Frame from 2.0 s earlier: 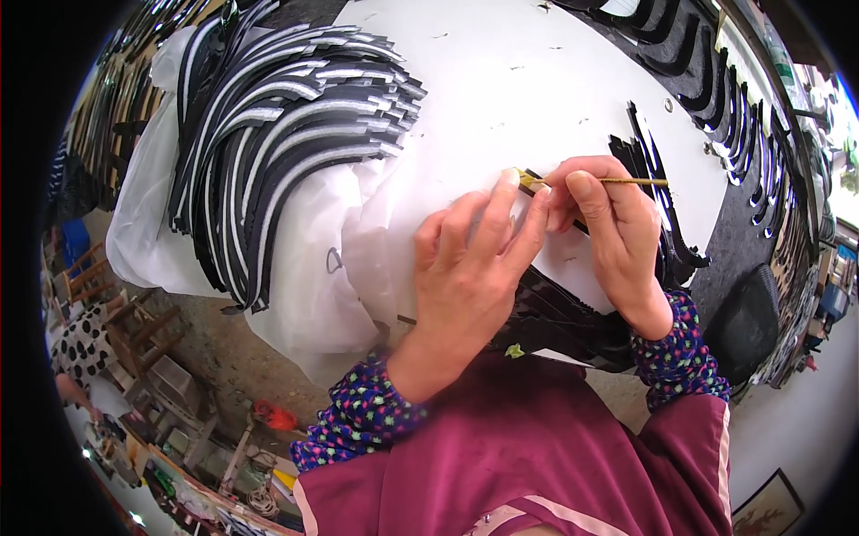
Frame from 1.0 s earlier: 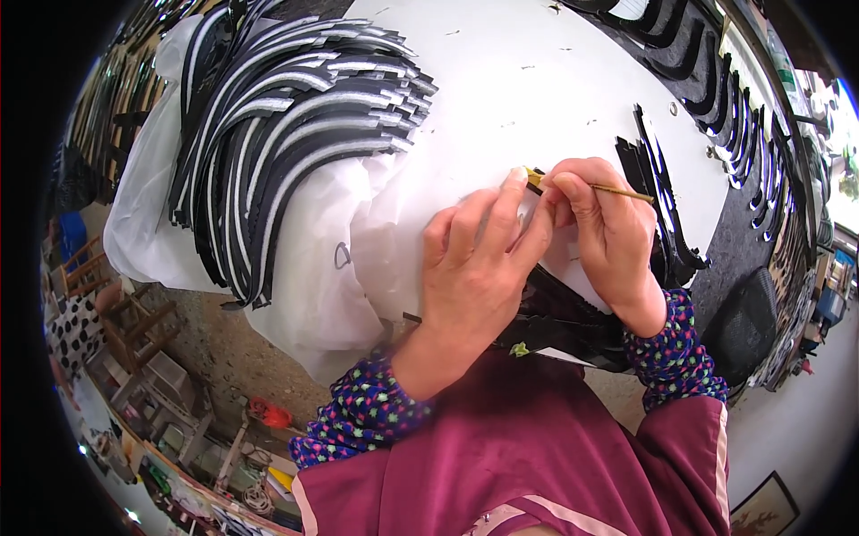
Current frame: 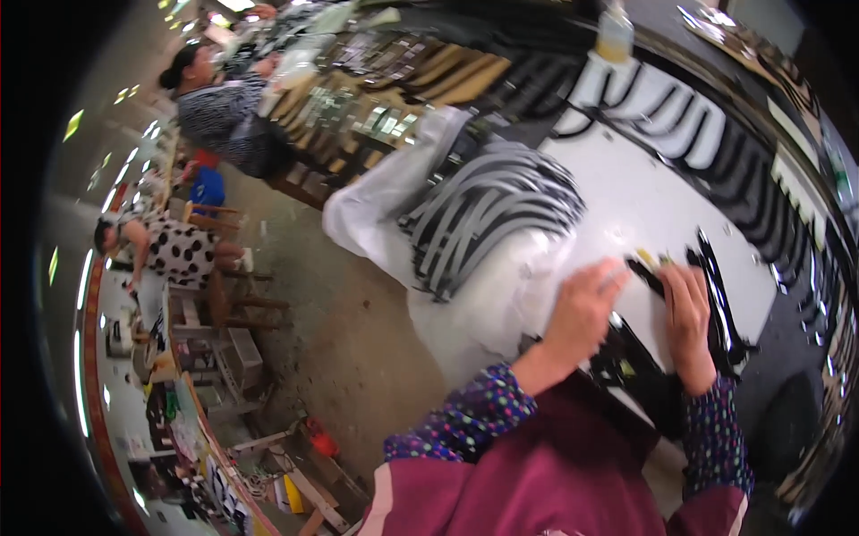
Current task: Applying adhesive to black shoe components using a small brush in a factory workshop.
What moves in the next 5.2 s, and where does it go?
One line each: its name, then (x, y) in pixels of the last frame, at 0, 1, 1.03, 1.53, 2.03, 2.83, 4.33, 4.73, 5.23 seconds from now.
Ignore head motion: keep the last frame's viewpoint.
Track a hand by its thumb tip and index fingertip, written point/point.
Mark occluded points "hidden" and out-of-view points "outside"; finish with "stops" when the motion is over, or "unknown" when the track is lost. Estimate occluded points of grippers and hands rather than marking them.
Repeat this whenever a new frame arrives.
thin wooden stick tool: hidden (749, 348) (743, 348) (695, 345) (697, 345) (680, 342) (649, 347) (648, 342) (646, 340)
yellow and cream template strip: (654, 265) (735, 333) (728, 334) (673, 329) (677, 332) (656, 324) (638, 318) stops
curved black strip with green patches: (660, 288) (680, 312) stops
curved glossy black strip: hidden hidden hidden (648, 361) (653, 362) (650, 345) (636, 348) stops
left hand: (604, 299)/(626, 269) (644, 318)/(661, 295) (635, 315)/(649, 295) (600, 327)/(604, 315) (601, 318)/(614, 315) (598, 315)/(617, 304) (611, 335)/(624, 306) stops
right hand: (668, 280)/(665, 266) (738, 346)/(740, 322) (731, 346)/(734, 323) (675, 344)/(680, 324) (679, 342)/(684, 323) (663, 336)/(670, 321) (642, 345)/(646, 323) stops

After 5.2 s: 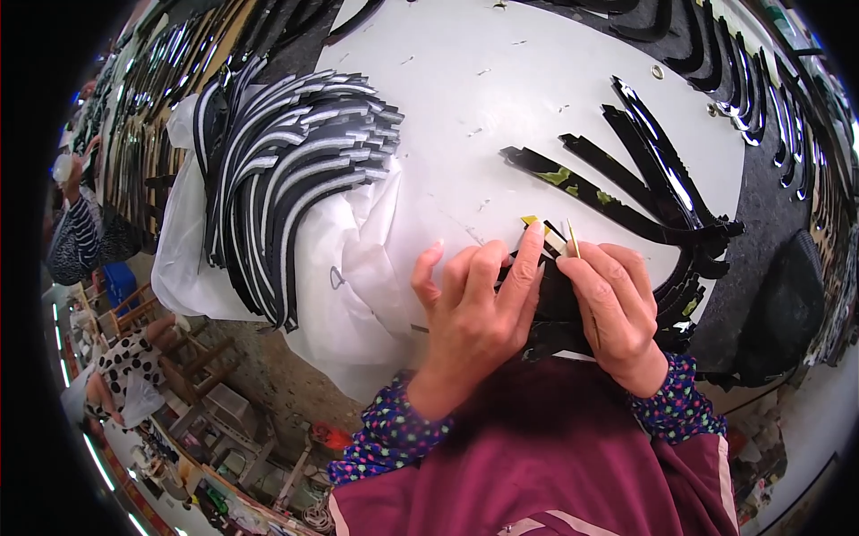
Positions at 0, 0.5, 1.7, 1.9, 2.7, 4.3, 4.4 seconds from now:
thin wooden stick tool: (581, 268) (581, 268) (582, 269) (584, 268) (579, 276) (586, 285) (586, 285)
left hand: (528, 275)/(530, 230) (528, 274)/(532, 230) (523, 272)/(529, 231) (523, 270)/(528, 232) (513, 275)/(545, 248) stops

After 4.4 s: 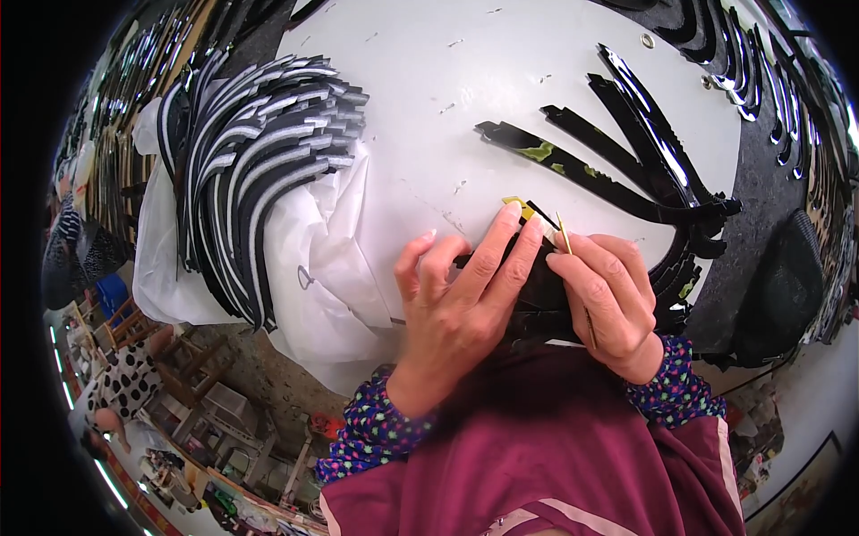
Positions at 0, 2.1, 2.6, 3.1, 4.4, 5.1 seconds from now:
thin wooden stick tool: (574, 268) (577, 277) (578, 276) (580, 276) (578, 277) (601, 220)
curved glossy black strip: (561, 256) (563, 256) (562, 256) (564, 256) (564, 258) (579, 259)
right hand: (565, 267)/(562, 247) (566, 262)/(561, 246) (565, 261)/(561, 244) (567, 262)/(562, 243) (567, 261)/(562, 245) (565, 210)/(552, 212)

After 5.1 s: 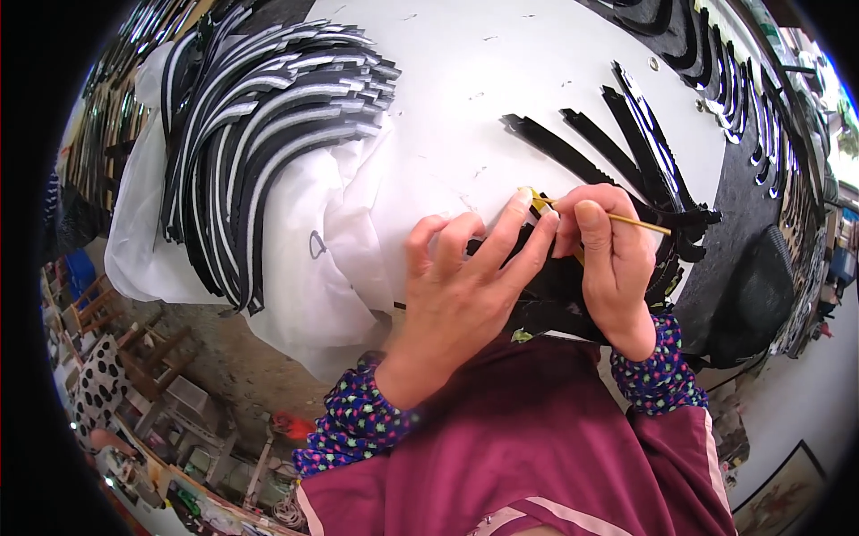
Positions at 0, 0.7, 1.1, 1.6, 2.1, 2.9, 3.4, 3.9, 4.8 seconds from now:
thin wooden stick tool: (607, 216) (617, 213) (568, 226) (564, 233) (580, 213) (558, 227) (582, 197) (603, 197) (569, 253)
yellow and cream template strip: (556, 221) (549, 207) (531, 210) (539, 204) (559, 180) (533, 198) (562, 176) (580, 173) (544, 222)
curved glossy black strip: (576, 255) (575, 245) (546, 248) (555, 240) (558, 226) (563, 214) (613, 172) stops
curved glossy black strip: hidden hidden hidden hidden hidden hidden (571, 269) (571, 253) (571, 241)
left hand: (508, 258)/(540, 220) (516, 257)/(542, 225) (507, 255)/(530, 226) (504, 239)/(536, 208) (505, 229)/(512, 200) (506, 227)/(520, 202) (505, 260)/(510, 238) (511, 264)/(521, 228) (515, 262)/(514, 218)
right hand: (575, 204)/(560, 206) (560, 204)/(554, 201) (544, 213)/(541, 205) (552, 225)/(557, 208) (573, 191)/(577, 180) (543, 211)/(551, 201) (567, 183)/(575, 176) (585, 181)/(597, 172) (553, 238)/(554, 223)

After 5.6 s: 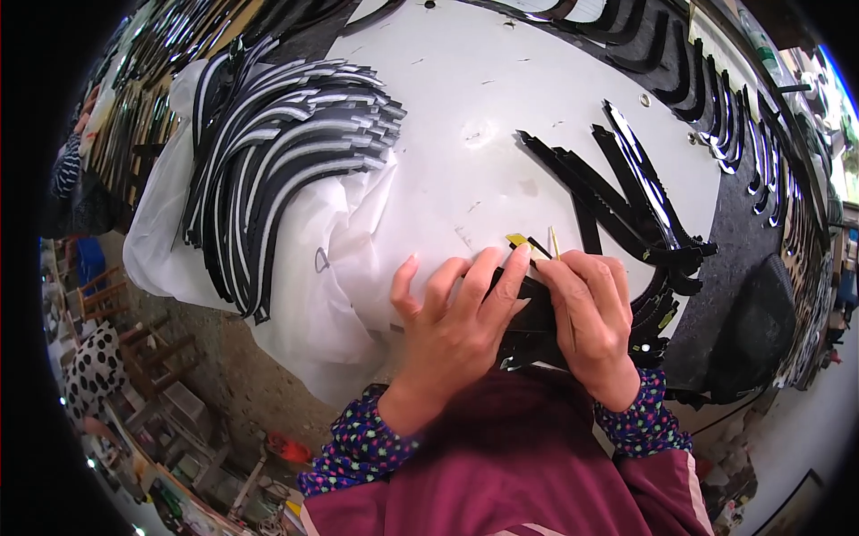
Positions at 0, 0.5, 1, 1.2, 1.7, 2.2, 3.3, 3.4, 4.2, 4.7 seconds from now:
thin wooden stick tool: (561, 275) (557, 272) (566, 281) (567, 284) (568, 288) (618, 264) (588, 253) stops
yellow and cream template strip: (538, 256) (535, 261) (541, 265) (541, 267) (545, 267) (551, 268) (548, 256) (548, 257) (560, 231) (562, 227)
curved glossy black strip: (564, 283) (563, 291) (568, 294) (569, 295) (569, 292) (577, 301) (570, 285) (571, 285) (588, 251) (588, 251)
left hand: (512, 298)/(517, 253) (509, 299)/(513, 257) (500, 294)/(511, 256) (497, 295)/(514, 259) (498, 296)/(529, 266) (499, 296)/(530, 263) (506, 294)/(534, 262) (506, 293)/(535, 261) (491, 291)/(490, 264) (503, 260)/(503, 246)
right hand: (552, 283)/(549, 258) (550, 287)/(546, 260) (560, 294)/(556, 270) (562, 299)/(559, 275) (562, 296)/(560, 277) (582, 253)/(573, 239) (552, 243)/(546, 242) (556, 247)/(552, 245) (573, 245)/(578, 230) (571, 242)/(581, 230)

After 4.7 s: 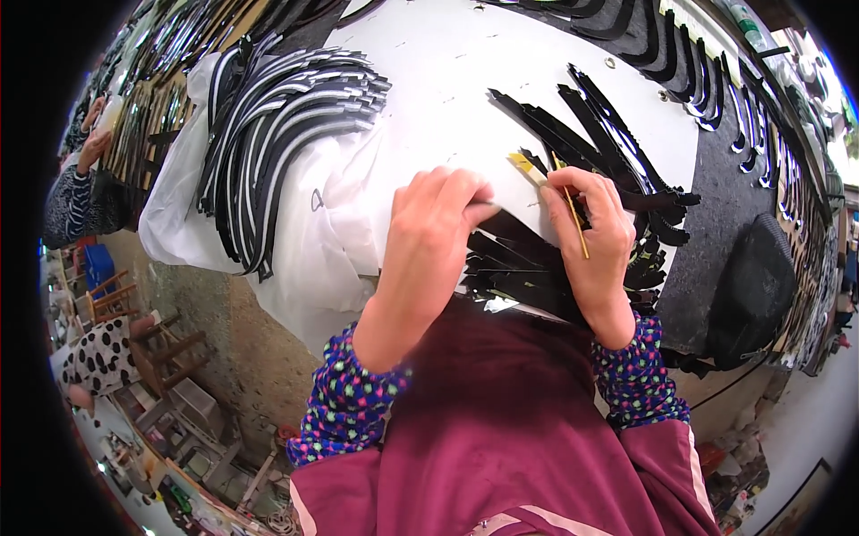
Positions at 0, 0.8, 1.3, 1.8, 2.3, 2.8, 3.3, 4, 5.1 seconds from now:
thin wooden stick tool: (570, 205) (527, 236) (534, 235) (534, 237) (534, 236) (534, 236) (533, 236) (538, 244) (548, 216)
yellow and cream template strip: (538, 178) (497, 205) (507, 209) (508, 209) (510, 209) (507, 208) (507, 207) (509, 210) (505, 204)
left hand: (485, 211)/(482, 195) (478, 246)/(481, 208) (470, 247)/(479, 217) (469, 250)/(481, 222) (467, 249)/(483, 220) (464, 247)/(482, 219) (462, 248)/(482, 220) (460, 245)/(489, 216) (457, 245)/(500, 215)
right hand: (549, 192)/(556, 178) (511, 222)/(510, 200) (517, 223)/(516, 201) (521, 224)/(515, 202) unknown

